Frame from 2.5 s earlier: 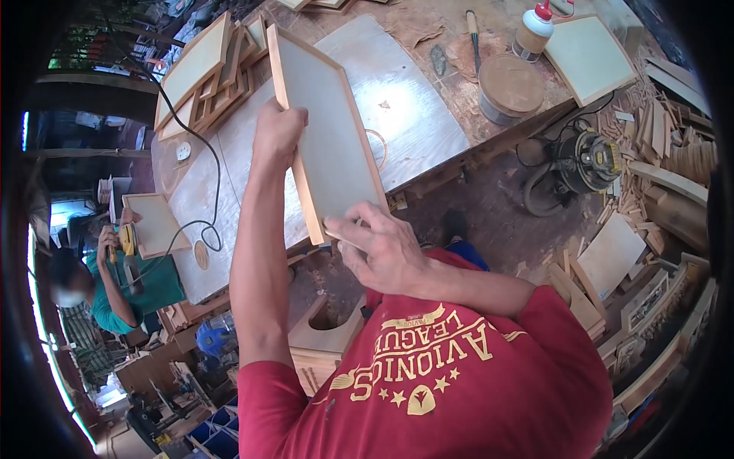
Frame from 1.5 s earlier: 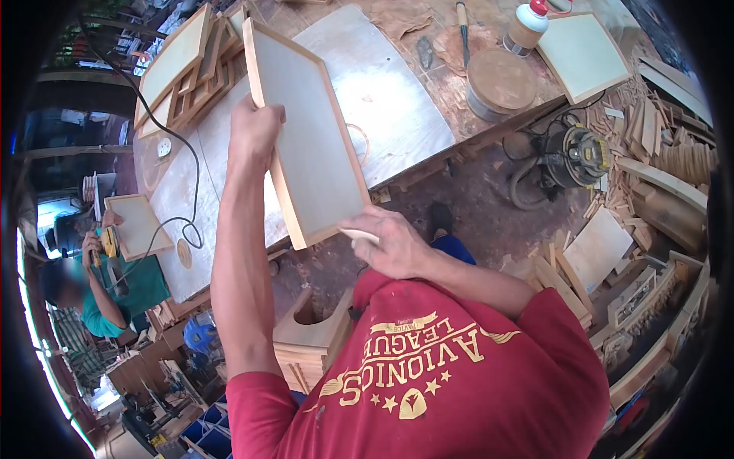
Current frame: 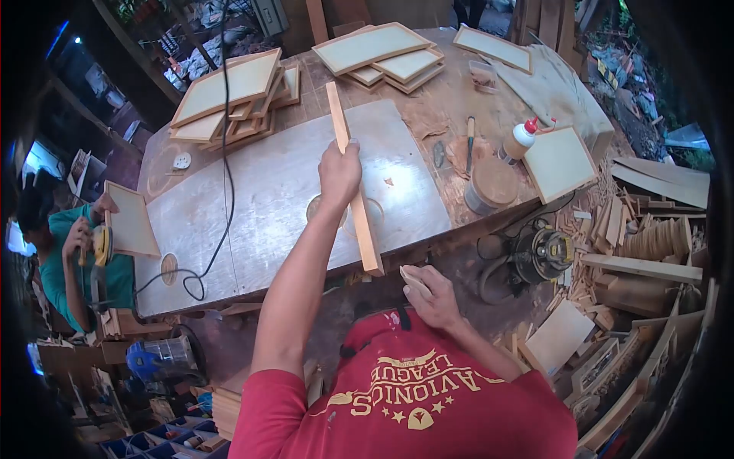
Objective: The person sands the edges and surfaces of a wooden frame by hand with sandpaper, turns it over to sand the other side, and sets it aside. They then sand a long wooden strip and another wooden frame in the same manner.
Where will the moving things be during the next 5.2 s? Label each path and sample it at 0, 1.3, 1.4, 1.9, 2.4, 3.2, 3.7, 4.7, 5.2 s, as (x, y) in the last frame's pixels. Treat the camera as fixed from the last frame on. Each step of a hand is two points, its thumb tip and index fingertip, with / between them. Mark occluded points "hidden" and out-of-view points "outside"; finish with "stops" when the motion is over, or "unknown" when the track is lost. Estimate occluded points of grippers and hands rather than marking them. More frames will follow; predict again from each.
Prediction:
wooden frame with pale panel: (354, 180) (330, 250) (333, 244) (417, 173) (598, 203) (553, 163) (550, 155) (530, 149) (529, 146)
folded piece of sandpaper: (413, 281) (359, 296) (387, 289) (461, 339) (593, 293) (568, 210) (567, 198) (553, 192) hidden
left hand: (353, 141)/(348, 149) (301, 281)/(305, 266) (294, 283)/(296, 267) (380, 251)/(380, 219) (594, 248)/(590, 228) (555, 215)/(547, 202) (549, 175)/(537, 154) (515, 134)/(501, 115) (374, 70)/(366, 70)
right hand: (408, 288)/(407, 267) (370, 302)/(355, 291) (390, 295)/(384, 283) (477, 340)/(464, 324) (601, 282)/(600, 271) (570, 202)/(567, 198) (571, 191)/(567, 187) (555, 183)/(553, 181) (569, 278)/(566, 275)

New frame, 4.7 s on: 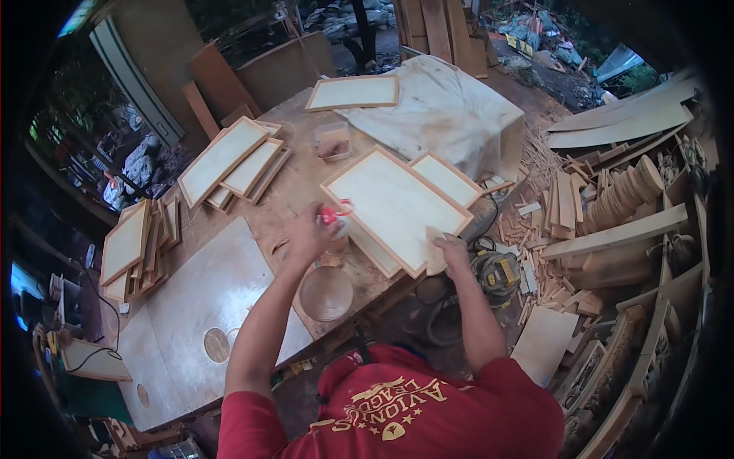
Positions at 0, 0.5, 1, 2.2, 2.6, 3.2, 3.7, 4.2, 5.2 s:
wooden frame with pale panel: (224, 160) (224, 160) (225, 158) (244, 353) (244, 351) (231, 353) (245, 349) stops
folded piece of sandpaper: (436, 250) hidden hidden (383, 380) (264, 396) (233, 407) (233, 408) (233, 399) (220, 343)
left hand: (341, 224)/(324, 205) (211, 201)/(208, 200) (196, 191)/(200, 191) (241, 407)/(239, 393) (230, 404)/(236, 397) (196, 373)/(183, 364) (195, 364)/(190, 353) stops
right hand: (433, 241)/(434, 236) (488, 335)/(486, 328) (469, 401)/(473, 396) (383, 385)/(378, 376) (275, 402)/(257, 394) (240, 412)/(230, 406) (239, 410)/(235, 407) (238, 403)/(235, 400) (221, 369)/(216, 348)

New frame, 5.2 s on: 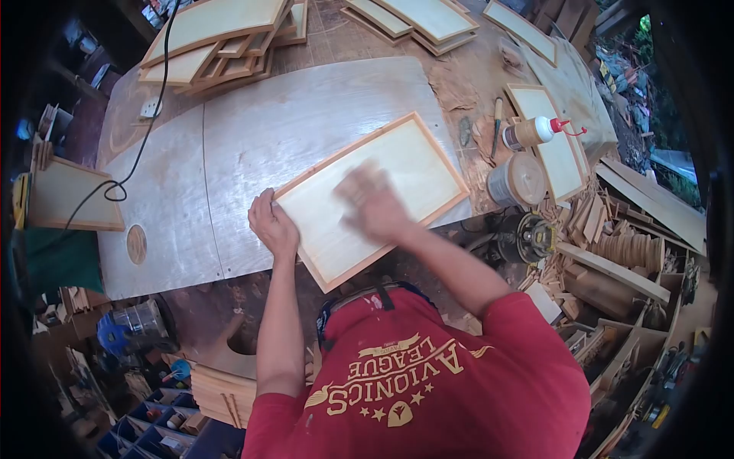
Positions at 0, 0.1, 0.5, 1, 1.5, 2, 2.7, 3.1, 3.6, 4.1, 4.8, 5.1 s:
folded piece of sandpaper: (359, 181) (394, 152) (394, 143) (332, 176) (327, 185) (399, 140) (399, 137) (336, 178) (312, 184) (320, 179) (313, 178) (305, 180)
left hand: (275, 205)/(271, 190) (275, 208)/(271, 193) (275, 206)/(270, 189) (277, 208)/(272, 191) (277, 208)/(271, 191) (277, 210)/(271, 192) (277, 207)/(271, 190) (279, 208)/(272, 189) (294, 207)/(278, 184) stops
right hand: (344, 219)/(342, 188) (367, 173)/(377, 145) (369, 163)/(378, 139) (314, 201)/(316, 182) (319, 210)/(315, 191) (372, 165)/(377, 147) (370, 160)/(377, 139) (324, 196)/(326, 173) (301, 201)/(298, 182) (313, 197)/(307, 182) (316, 181)/(316, 173) (308, 183)/(312, 174)

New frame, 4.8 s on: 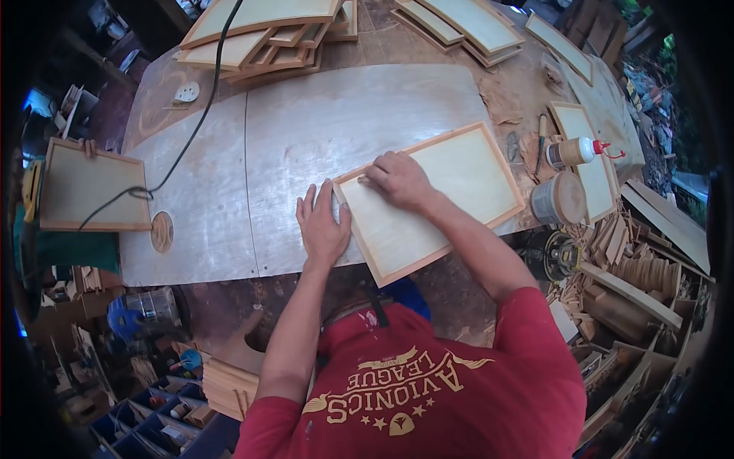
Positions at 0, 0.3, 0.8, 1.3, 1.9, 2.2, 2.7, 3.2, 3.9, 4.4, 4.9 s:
folded piece of sandpaper: (367, 180) (358, 181) (340, 182) (363, 176) (355, 177) (340, 181) (391, 178) (406, 190) (444, 178) (374, 220) (374, 210)
right hand: (371, 183)/(371, 175) (361, 185)/(365, 176) (347, 186)/(347, 182) (364, 177)/(364, 175) (356, 178)/(359, 174) (341, 183)/(345, 181) (380, 193)/(382, 176) (395, 212)/(410, 175) (422, 210)/(440, 174) (370, 261)/(375, 214) (367, 253)/(372, 216)

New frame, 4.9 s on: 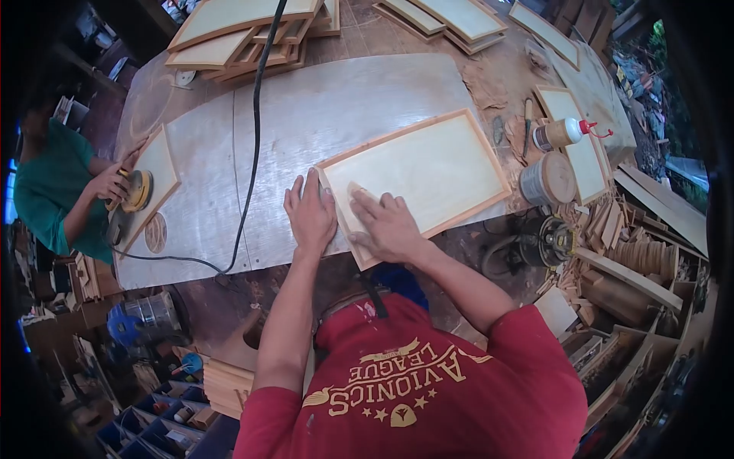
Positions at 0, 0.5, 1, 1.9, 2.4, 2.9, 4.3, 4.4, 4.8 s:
folded piece of sandpaper: (360, 197) (372, 194) (361, 214) (355, 220) (397, 176) (364, 223) (341, 189) (351, 201) (343, 187)
right hand: (356, 240)/(358, 203) (382, 196)/(383, 171) (378, 223)/(362, 210) (364, 240)/(351, 224) (397, 185)/(388, 161) (366, 237)/(358, 221) (346, 218)/(338, 197) (353, 232)/(343, 213) (346, 218)/(339, 202)

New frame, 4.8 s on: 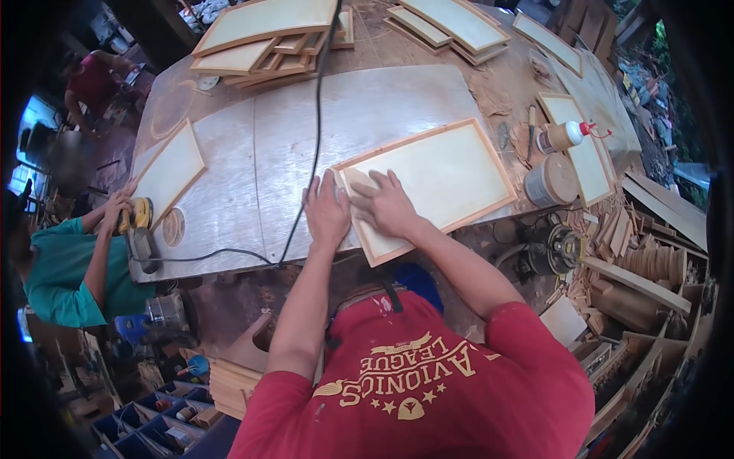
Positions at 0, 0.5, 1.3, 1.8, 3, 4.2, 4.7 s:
folded piece of sandpaper: (358, 186) (405, 209) (471, 204) (445, 200) (436, 232) (487, 218) (472, 227)
right hand: (360, 214)/(354, 200) (397, 235)/(393, 213) (420, 221)/(456, 204) (450, 206)/(460, 200) (436, 245)/(437, 242) (495, 224)/(492, 214) (482, 231)/(480, 219)

